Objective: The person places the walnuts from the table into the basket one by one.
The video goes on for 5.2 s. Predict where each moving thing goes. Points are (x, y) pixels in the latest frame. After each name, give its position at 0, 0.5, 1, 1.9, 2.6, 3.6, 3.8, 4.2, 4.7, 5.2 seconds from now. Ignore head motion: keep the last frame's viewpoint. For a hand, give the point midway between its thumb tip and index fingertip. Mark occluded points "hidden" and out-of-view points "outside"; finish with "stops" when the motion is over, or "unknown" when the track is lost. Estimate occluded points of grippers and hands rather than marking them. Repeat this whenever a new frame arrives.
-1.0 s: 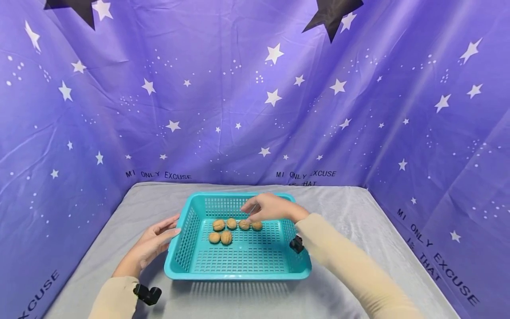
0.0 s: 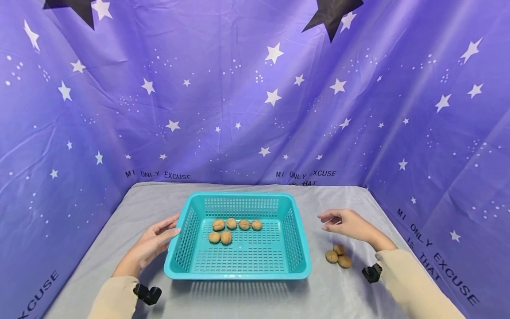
brown walnut: (339, 250) (339, 250) (339, 250) (320, 214) (271, 204) (238, 232) (236, 235) (236, 237) stops
right hand: (325, 224) (337, 243) (340, 248) (321, 212) (270, 205) (236, 232) (235, 235) (235, 237) (238, 229) (250, 218)

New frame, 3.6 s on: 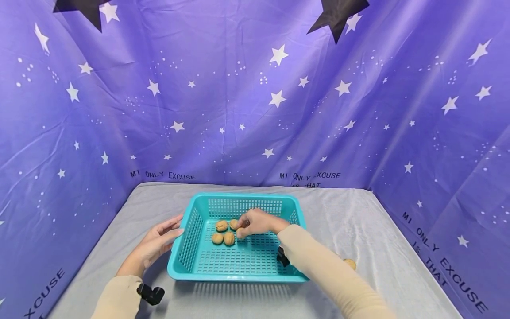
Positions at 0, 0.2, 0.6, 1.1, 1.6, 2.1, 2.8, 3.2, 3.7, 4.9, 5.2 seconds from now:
brown walnut: (336, 259) (336, 259) (336, 259) (336, 259) (336, 259) (336, 259) (336, 259) (335, 259) (335, 258) (300, 213) (273, 217)
right hand: (239, 233) (238, 236) (238, 238) (241, 230) (253, 219) (288, 212) (327, 233) (334, 257) (335, 257) (299, 214) (272, 219)

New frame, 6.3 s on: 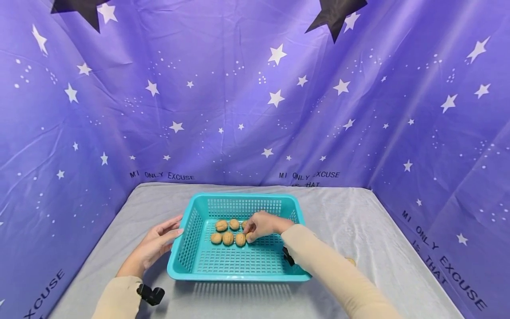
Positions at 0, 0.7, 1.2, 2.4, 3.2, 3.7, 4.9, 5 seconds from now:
brown walnut: (351, 261) (351, 261) (351, 261) (351, 261) (347, 260) (336, 233) (269, 217) (266, 219)
right hand: (249, 240) (252, 230) (269, 217) (345, 250) (349, 261) (339, 234) (271, 219) (268, 221)

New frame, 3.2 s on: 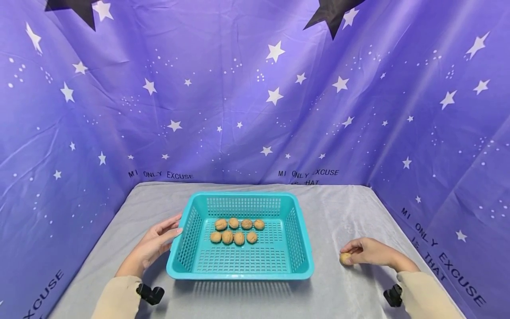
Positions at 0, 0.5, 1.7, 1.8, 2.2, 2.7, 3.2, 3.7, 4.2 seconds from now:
brown walnut: (346, 258) (335, 231) (268, 215) (265, 218) (262, 228) (262, 235) stops
right hand: (349, 259) (338, 232) (270, 218) (267, 219) (262, 229) (263, 236) (262, 232) (263, 222) (286, 213)

